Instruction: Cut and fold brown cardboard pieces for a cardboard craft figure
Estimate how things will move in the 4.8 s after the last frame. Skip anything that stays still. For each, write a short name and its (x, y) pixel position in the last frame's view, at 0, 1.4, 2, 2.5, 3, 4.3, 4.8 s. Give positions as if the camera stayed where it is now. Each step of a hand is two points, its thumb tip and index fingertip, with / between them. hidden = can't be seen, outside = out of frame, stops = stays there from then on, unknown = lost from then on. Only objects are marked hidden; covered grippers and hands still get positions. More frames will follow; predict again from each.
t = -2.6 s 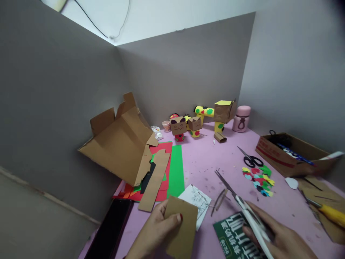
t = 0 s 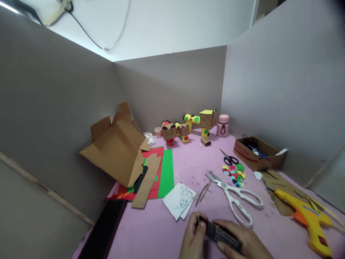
brown cardboard piece with white printed back: (198, 224) (199, 245) (198, 246) (198, 247) (184, 199) (185, 190) (195, 196)
green printed cardboard piece: (220, 235) (220, 231) (217, 228) (217, 227) (198, 183) (202, 182) (203, 190)
left hand: (203, 220)/(207, 223) (202, 224)/(205, 214) outside/(197, 216) outside/(197, 218) (200, 226)/(183, 174) (198, 201)/(178, 168) (203, 214)/(191, 175)
right hand: (218, 246)/(210, 227) (217, 234)/(223, 246) (217, 232)/(219, 241) (223, 231)/(218, 224) (202, 185)/(199, 185) (202, 181)/(198, 181) (197, 190)/(196, 186)

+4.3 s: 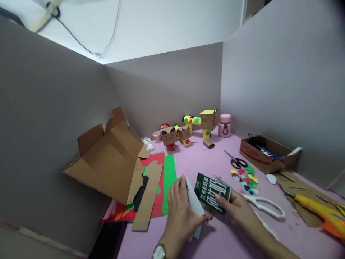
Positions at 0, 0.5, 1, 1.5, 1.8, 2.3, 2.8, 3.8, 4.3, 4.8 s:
brown cardboard piece with white printed back: (194, 204) (207, 211) (206, 213) outside outside outside outside outside outside (221, 257)
green printed cardboard piece: (212, 194) (216, 204) (229, 206) (240, 212) (241, 212) (241, 212) (237, 216) outside outside (224, 258)
white cardboard piece with speckled print: (188, 217) (188, 217) (188, 217) (188, 217) (190, 214) (163, 212) (168, 219) (162, 227) stops
left hand: (210, 217)/(184, 178) (218, 233)/(198, 185) (205, 212)/(200, 208) (220, 258)/(219, 255) (189, 226)/(174, 200) (157, 209)/(156, 204) (176, 215)/(170, 200) unknown
right hand: (213, 193)/(208, 192) (210, 205)/(206, 199) (223, 210)/(218, 201) (240, 212)/(236, 204) (240, 212)/(235, 203) (241, 211)/(236, 201) (237, 216)/(233, 210) (230, 249)/(228, 247) outside/(246, 255) unknown

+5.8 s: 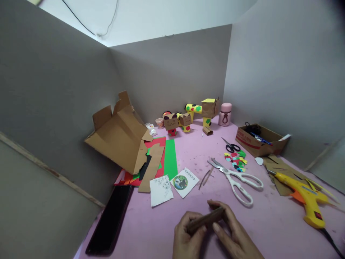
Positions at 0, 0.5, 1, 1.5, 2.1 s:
left hand: (207, 227)/(204, 227) (202, 231)/(202, 229) (197, 222)/(200, 223) (199, 221)/(201, 225) (199, 217)/(198, 213)
right hand: (216, 222)/(211, 205) (218, 213)/(215, 199) (216, 213)/(208, 214) (215, 217)/(209, 216) (215, 223)/(208, 202)

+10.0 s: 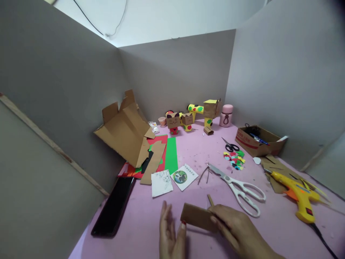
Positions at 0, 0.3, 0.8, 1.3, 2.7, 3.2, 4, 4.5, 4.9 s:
brown cardboard piece with white printed back: (199, 217) (198, 227) (199, 229) (183, 211) (201, 202) (202, 199) (202, 207) (201, 207) (200, 213)
short brown cardboard strip: (211, 201) (211, 201) (211, 201) (211, 212) (219, 151) stops
left hand: (184, 221)/(175, 207) (188, 227)/(195, 221) (186, 223)/(184, 217) (175, 214)/(173, 209) (191, 203)/(193, 194) (190, 198)/(191, 192) (195, 208)/(198, 205) (192, 206)/(196, 201) (181, 183)/(178, 168)
right hand: (211, 220)/(205, 225) (210, 227)/(199, 222) (210, 228)/(209, 232) (217, 219)/(217, 222) (212, 194)/(208, 198) (212, 194)/(211, 198) (212, 198)/(213, 206) (211, 200)/(211, 206) (210, 204)/(209, 208)

